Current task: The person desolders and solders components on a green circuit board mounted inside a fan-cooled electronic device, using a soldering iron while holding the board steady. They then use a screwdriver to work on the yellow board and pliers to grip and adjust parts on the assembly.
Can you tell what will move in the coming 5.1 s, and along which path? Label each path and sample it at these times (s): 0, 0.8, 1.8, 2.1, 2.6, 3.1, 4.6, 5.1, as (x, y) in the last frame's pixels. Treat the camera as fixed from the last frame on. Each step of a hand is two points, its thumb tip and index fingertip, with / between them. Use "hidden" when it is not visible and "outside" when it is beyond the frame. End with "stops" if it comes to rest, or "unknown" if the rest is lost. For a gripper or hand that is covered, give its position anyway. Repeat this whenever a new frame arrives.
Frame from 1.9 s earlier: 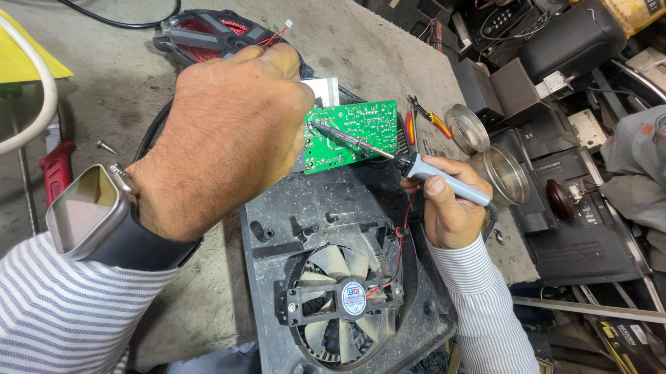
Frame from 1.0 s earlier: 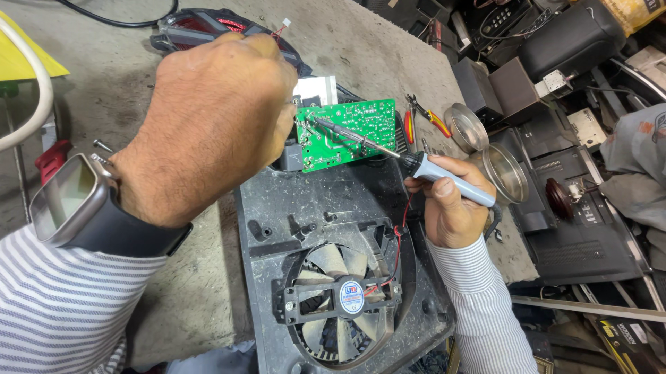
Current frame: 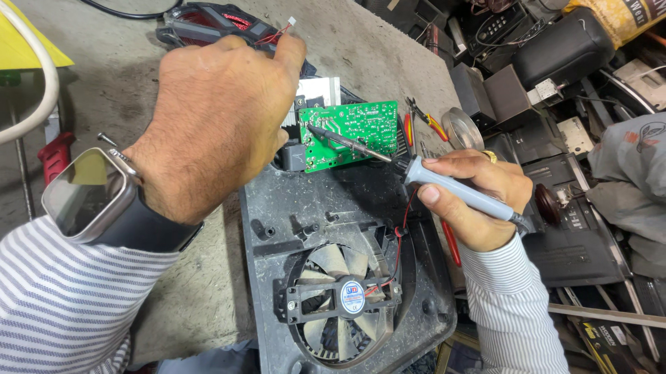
soldering iron with pale blue handle: (412, 170) (400, 198) (399, 178) (400, 175) (403, 174) (406, 173) (382, 188) (380, 189)
left hand: (271, 114)/(280, 52) (291, 137)/(289, 81) (293, 143)/(281, 131) (291, 144)/(280, 133) (297, 146)/(287, 134) (288, 133)/(270, 110) (282, 141)/(273, 123) (285, 137)/(277, 125)
right hand: (426, 191)/(435, 165) (407, 217)/(416, 194) (417, 192)/(409, 175) (421, 185)/(409, 172) unknown

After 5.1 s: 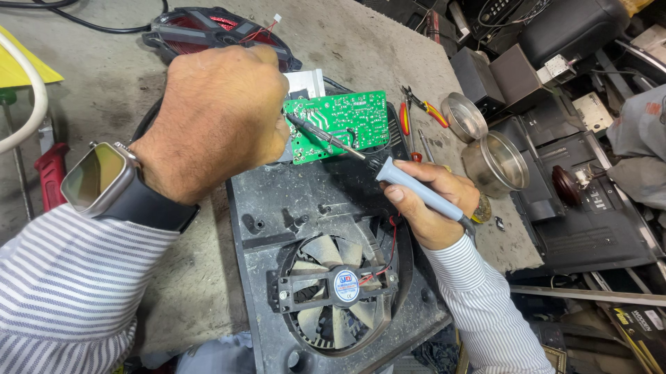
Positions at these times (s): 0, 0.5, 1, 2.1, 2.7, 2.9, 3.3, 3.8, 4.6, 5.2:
soldering iron with pale blue handle: (385, 168) (382, 173) (380, 171) (411, 155) (543, 257) (590, 308) outside (581, 349) (398, 183) (382, 194)
small solder wire box: hidden hidden hidden (224, 119) (231, 84) (310, 124) (462, 158) (441, 169) stops
left hand: (269, 114)/(257, 99) (275, 108)/(259, 91) (245, 71)/(229, 46) (236, 45)/(213, 41) (269, 53)/(269, 30) (339, 160)/(363, 84) (469, 168)/(486, 146) (463, 163)/(486, 142) (285, 176)/(271, 144) (282, 174)/(272, 140)
right hand: (391, 189)/(399, 163) (385, 193)/(399, 166) (386, 190)/(398, 165) (426, 177)/(429, 153) (572, 309)/(559, 266) (614, 368)/(604, 319) outside outside/(593, 363) (418, 200)/(416, 179) (389, 212)/(401, 189)

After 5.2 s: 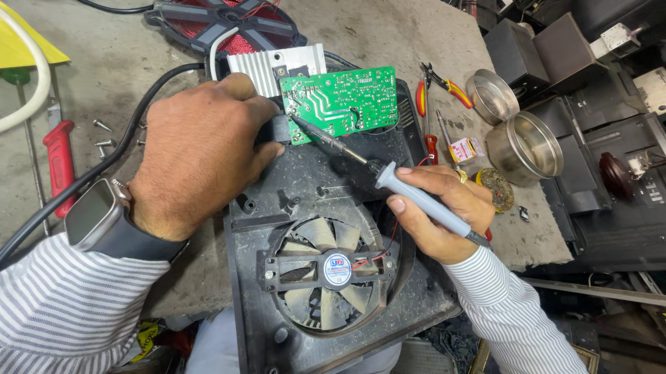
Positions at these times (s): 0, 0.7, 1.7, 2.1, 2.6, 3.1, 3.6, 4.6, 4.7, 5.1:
soldering iron with pale blue handle: (385, 176) (376, 184) (372, 191) (379, 183) (374, 189) (372, 192) (374, 195) (370, 193) (372, 194) (384, 203)
left hand: (277, 153)/(265, 116) (276, 150)/(261, 119) (280, 149)/(262, 123) (283, 150)/(270, 118) (283, 152)/(267, 121) (282, 150)/(266, 129) (276, 151)/(262, 132) (275, 156)/(262, 119) stops
right hand: (393, 196)/(405, 171) (384, 207)/(396, 182) (375, 212)/(379, 196) (384, 204)/(394, 182) (375, 210)/(384, 192) (370, 217)/(374, 204) (372, 223)/(378, 207) (367, 223)/(376, 203) (367, 223)/(379, 202) (380, 230)/(398, 206)

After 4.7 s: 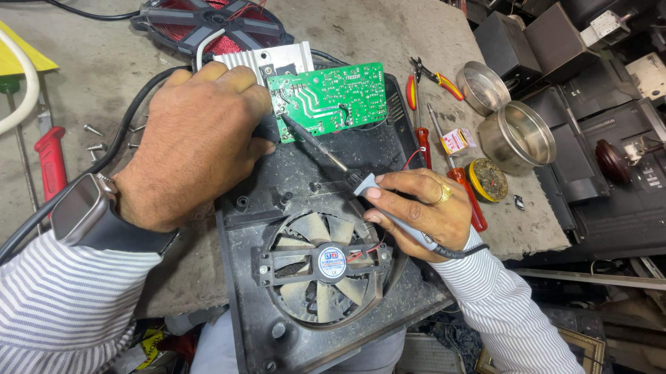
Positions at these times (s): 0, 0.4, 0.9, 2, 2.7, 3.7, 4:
soldering iron with pale blue handle: (364, 185) (376, 194) (378, 190) (384, 182) (386, 150) stops
right hand: (361, 215)/(371, 193) (374, 221)/(390, 195) (383, 213)/(396, 184) (391, 206)/(403, 172) (398, 163)/(402, 137) (399, 166)/(404, 144) (401, 167)/(404, 146)

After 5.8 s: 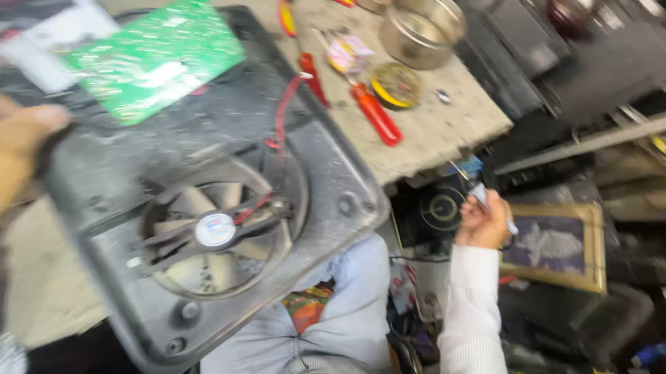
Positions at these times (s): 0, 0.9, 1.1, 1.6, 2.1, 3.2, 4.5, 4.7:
green and yellow circuit board with heatsink: (156, 60) (156, 60) (148, 52) (167, 57) (152, 83) (173, 63) (191, 78) (191, 78)
black box capacitor: hidden outside outside outside outside (52, 52) outside (305, 5)
right hand: (497, 192)/(492, 194) (215, 48)/(208, 21) (154, 36)/(137, 2) (183, 38)/outside (182, 90)/(142, 42) (205, 97)/(172, 67) (180, 17)/outside (303, 33)/outside

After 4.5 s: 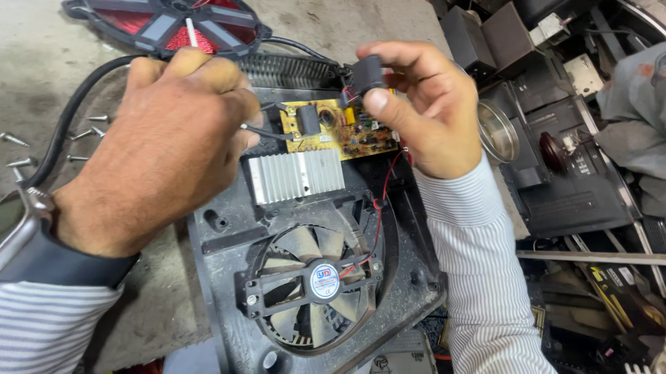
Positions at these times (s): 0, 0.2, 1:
black box capacitor: (366, 76) (456, 124) hidden
left hand: (251, 145)/(249, 125) (254, 147)/(249, 125) (269, 124)/(268, 118)
right hand: (372, 106)/(376, 61) (444, 144)/(455, 107) (440, 184)/(449, 179)

